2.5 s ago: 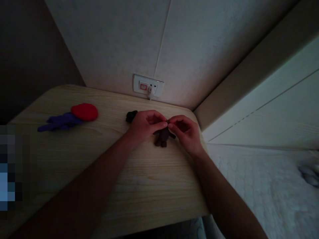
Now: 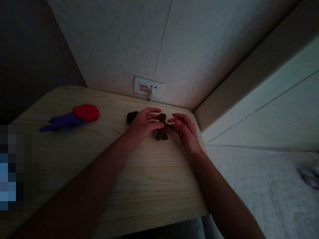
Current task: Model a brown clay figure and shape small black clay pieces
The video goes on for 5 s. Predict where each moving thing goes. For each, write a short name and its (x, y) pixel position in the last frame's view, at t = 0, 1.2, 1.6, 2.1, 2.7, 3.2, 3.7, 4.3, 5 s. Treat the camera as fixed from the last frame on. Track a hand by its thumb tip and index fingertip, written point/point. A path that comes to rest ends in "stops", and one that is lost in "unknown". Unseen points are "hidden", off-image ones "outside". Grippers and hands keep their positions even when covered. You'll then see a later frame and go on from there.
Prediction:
brown clay figure: (163, 127) (176, 117) stops
left hand: (166, 125)/(161, 111) (171, 127)/(170, 127) (171, 126)/(170, 128) (170, 126)/(169, 126) (172, 127)/(170, 123) (170, 123)/(169, 122) (173, 127)/(170, 124) stops

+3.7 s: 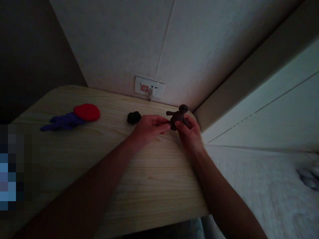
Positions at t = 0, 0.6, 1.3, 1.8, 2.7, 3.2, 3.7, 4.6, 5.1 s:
brown clay figure: (177, 118) (177, 119) (177, 118) (176, 119) (176, 118) (175, 119) (176, 117) (163, 117) (163, 117)
left hand: (173, 127)/(171, 124) (172, 127)/(170, 125) (171, 126)/(171, 124) (171, 126)/(171, 124) (172, 125)/(170, 124) (171, 126)/(170, 124) (170, 119)/(169, 123) (167, 114)/(164, 113) (166, 114)/(163, 113)
right hand: (176, 122)/(178, 118) (174, 123)/(178, 120) (174, 122)/(177, 119) (173, 122)/(177, 120) (172, 122)/(177, 120) (172, 122)/(176, 121) (176, 120)/(175, 119) (165, 129)/(166, 133) (166, 127)/(166, 130)

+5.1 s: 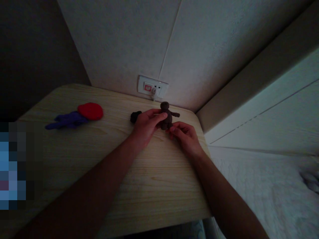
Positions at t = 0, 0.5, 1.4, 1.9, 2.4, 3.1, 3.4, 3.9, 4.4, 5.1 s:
brown clay figure: (166, 117) (168, 118) (170, 121) (171, 122) stops
left hand: (170, 114)/(166, 113) (171, 116)/(167, 113) (173, 119)/(170, 116) (176, 122)/(172, 117) (177, 122)/(173, 118) (176, 122)/(173, 118) (177, 122)/(173, 119) (177, 122)/(174, 118) (175, 121)/(173, 117) (176, 122)/(172, 116)
right hand: (169, 127)/(169, 130) (165, 131)/(165, 133) (179, 121)/(177, 118) (177, 121)/(178, 122) (177, 121)/(177, 122) (176, 122)/(177, 122) (176, 123)/(176, 123) (178, 122)/(178, 121) (178, 122)/(178, 123) (176, 123)/(178, 118)

